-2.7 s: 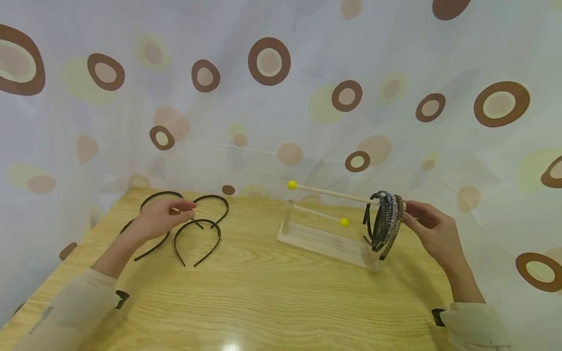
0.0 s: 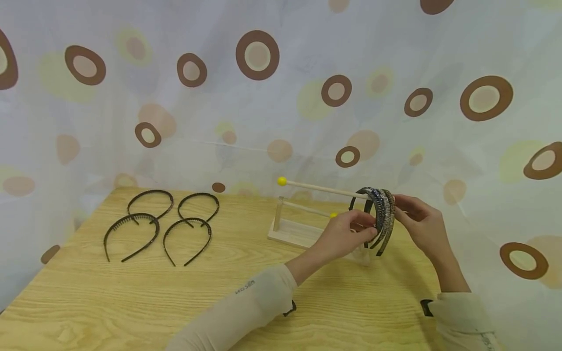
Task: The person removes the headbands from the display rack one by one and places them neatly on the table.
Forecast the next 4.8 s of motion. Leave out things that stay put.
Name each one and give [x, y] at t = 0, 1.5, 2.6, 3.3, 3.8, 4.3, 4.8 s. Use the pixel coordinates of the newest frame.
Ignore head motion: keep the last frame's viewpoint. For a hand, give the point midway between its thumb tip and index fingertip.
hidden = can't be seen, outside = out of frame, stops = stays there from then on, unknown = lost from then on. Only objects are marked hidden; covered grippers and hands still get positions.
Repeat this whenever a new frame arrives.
dark toothed headband: [370, 211] [362, 206] [342, 207] [329, 207] [316, 201] [291, 191] [274, 183]
blue rhinestone headband: [378, 212] [372, 209] [348, 209] [341, 206] stops
left hand: [379, 225] [380, 219] [353, 195] [339, 187] [324, 186] [298, 179] [269, 177]

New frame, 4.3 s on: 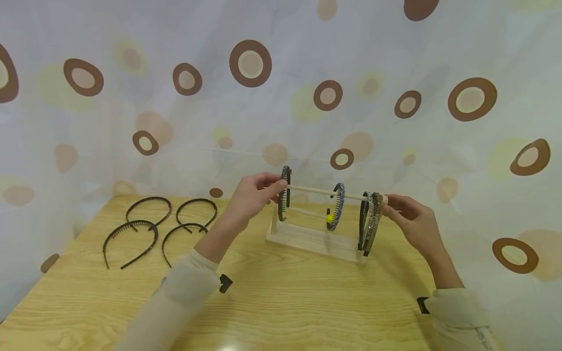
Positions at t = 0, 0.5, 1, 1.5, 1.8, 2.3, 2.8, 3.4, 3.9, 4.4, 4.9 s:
dark toothed headband: [284, 193] [266, 186] [247, 164] [235, 167] [231, 185] [240, 206] [239, 212] [241, 217] stops
left hand: [292, 181] [265, 181] [237, 162] [221, 158] [225, 168] [240, 187] [241, 195] [243, 190] [266, 176] [315, 209] [339, 230]

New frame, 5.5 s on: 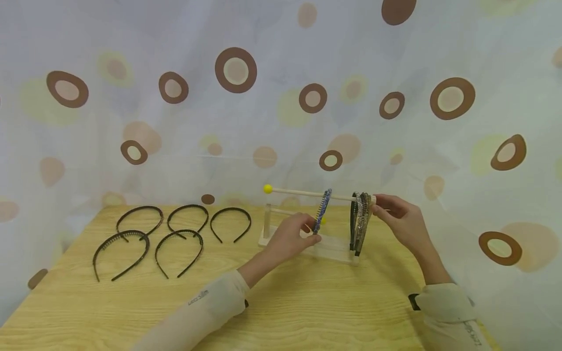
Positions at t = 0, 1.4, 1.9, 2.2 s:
blue rhinestone headband: [322, 210] [285, 181] [270, 171] [254, 169]
left hand: [325, 230] [287, 196] [264, 188] [248, 186]

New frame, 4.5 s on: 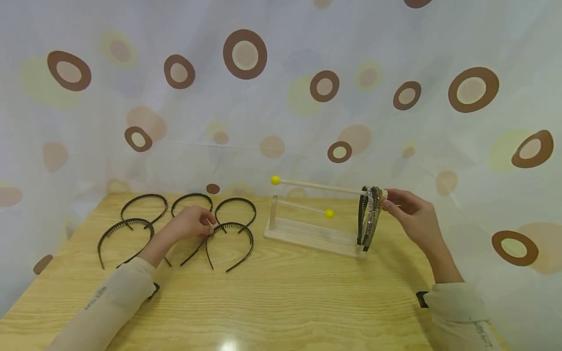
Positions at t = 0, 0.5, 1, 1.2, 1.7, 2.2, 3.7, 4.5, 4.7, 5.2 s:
silver rhinestone headband: [366, 214] [366, 214] [366, 214] [366, 214] [366, 214] [368, 211] [345, 172] [315, 151] [301, 148] [274, 172]
wooden display rack with yellow knobs: [319, 220] [319, 220] [319, 220] [319, 220] [319, 220] [319, 220] [328, 223] [344, 224] [349, 224] [356, 224]
left hand: [223, 225] [234, 210] [297, 206] [329, 216] [371, 215] [379, 219] [340, 183] [304, 159] [290, 156] [264, 172]
right hand: [386, 198] [387, 197] [388, 197] [387, 198] [388, 197] [388, 196] [395, 199] [410, 198] [415, 197] [422, 198]

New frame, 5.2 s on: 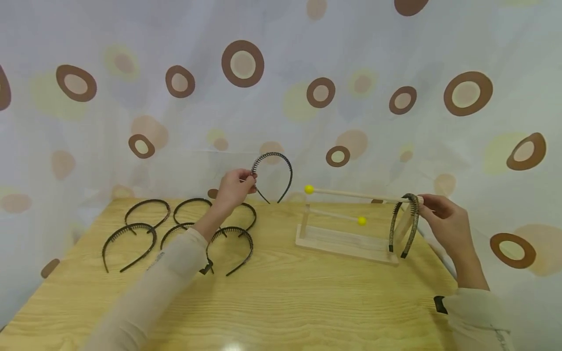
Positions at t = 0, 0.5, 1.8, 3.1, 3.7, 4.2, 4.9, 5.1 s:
silver rhinestone headband: [272, 176] [271, 205] [277, 214] stops
bronze rhinestone headband: [405, 223] [405, 223] [405, 223] [405, 223] [395, 224] [387, 217] [387, 188] [384, 174]
left hand: [263, 176] [265, 199] [274, 198] [415, 244] [405, 235] [385, 220] [376, 206] [373, 196]

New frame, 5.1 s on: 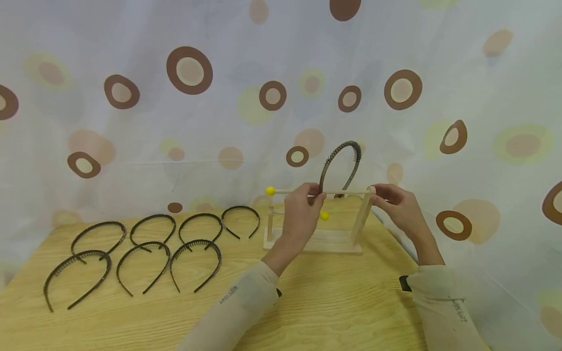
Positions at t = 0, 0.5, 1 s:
bronze rhinestone headband: [340, 170] [296, 137] [240, 203]
wooden display rack with yellow knobs: [315, 222] [320, 223] [337, 217]
left hand: [330, 191] [290, 170] [238, 212]
right hand: [374, 192] [378, 191] [392, 189]

